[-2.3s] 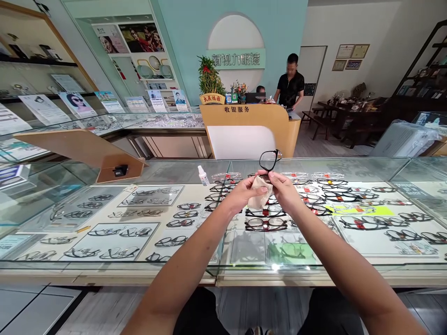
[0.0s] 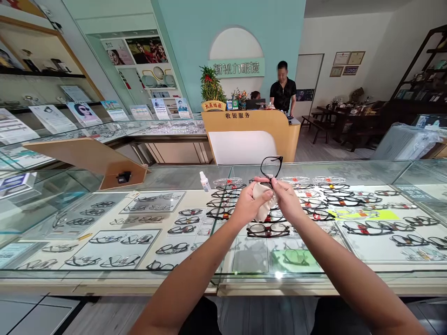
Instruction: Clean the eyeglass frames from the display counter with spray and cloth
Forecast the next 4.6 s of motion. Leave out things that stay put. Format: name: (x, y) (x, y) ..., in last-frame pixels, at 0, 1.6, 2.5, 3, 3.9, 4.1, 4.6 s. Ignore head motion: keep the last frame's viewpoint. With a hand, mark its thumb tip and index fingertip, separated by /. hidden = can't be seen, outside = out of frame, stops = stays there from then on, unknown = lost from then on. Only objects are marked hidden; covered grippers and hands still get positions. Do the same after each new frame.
black eyeglass frames: (270, 177) (269, 179) (260, 184) stops
beige cleaning cloth: (262, 200) hidden (244, 189) (243, 187) (249, 189) (250, 190) (253, 190)
right hand: (272, 178)/(258, 181) (272, 178)/(262, 181) (261, 188)/(257, 197) (260, 190)/(258, 201) (261, 189)/(258, 199) (262, 189)/(258, 199) (261, 191)/(261, 203)

